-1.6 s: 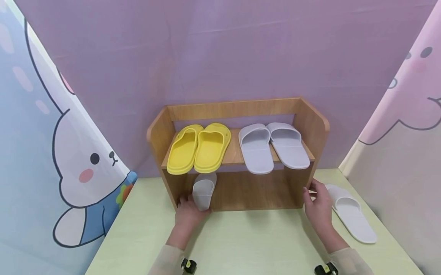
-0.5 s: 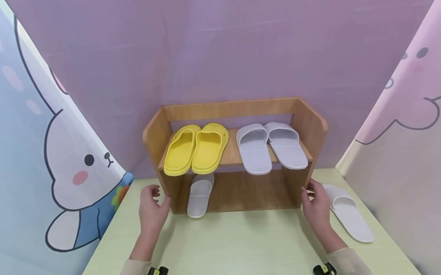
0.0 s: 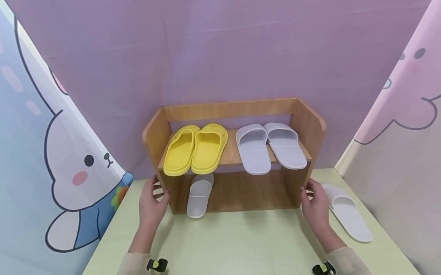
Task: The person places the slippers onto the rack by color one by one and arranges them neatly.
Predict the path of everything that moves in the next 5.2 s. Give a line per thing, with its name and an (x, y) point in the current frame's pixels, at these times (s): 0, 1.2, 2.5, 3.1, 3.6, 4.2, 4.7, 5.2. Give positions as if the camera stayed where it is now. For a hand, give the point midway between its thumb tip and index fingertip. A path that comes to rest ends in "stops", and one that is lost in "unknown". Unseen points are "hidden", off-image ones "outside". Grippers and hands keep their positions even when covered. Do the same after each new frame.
white slipper: (347, 212) (347, 212) (342, 208) (341, 206) (338, 202) (337, 184) (338, 177) (340, 173)
right hand: (303, 184) (307, 189) (350, 215) (349, 218) (346, 215) (342, 201) (339, 194) (342, 189)

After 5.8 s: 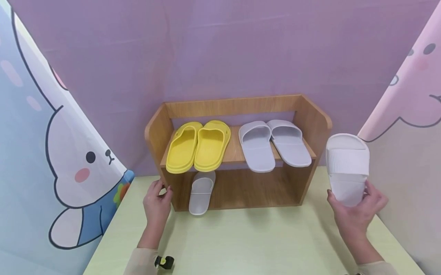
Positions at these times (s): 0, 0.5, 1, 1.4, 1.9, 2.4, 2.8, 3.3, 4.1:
white slipper: (347, 170) (344, 172) (330, 174) (317, 176) (299, 180) (280, 187) (264, 194) (252, 199) (240, 198)
right hand: (348, 188) (345, 190) (335, 192) (325, 193) (310, 195) (293, 200) (279, 207) (265, 211) (251, 209)

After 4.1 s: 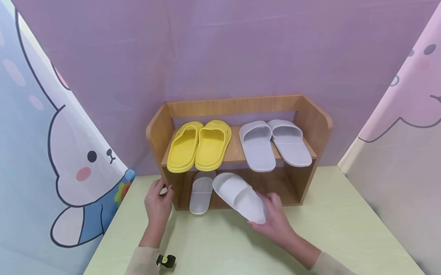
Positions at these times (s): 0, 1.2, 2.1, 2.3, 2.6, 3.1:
white slipper: (240, 197) (233, 183) (231, 186) (229, 187) (227, 188) (224, 190)
right hand: (251, 209) (240, 193) (236, 199) (233, 202) (228, 205) (225, 207)

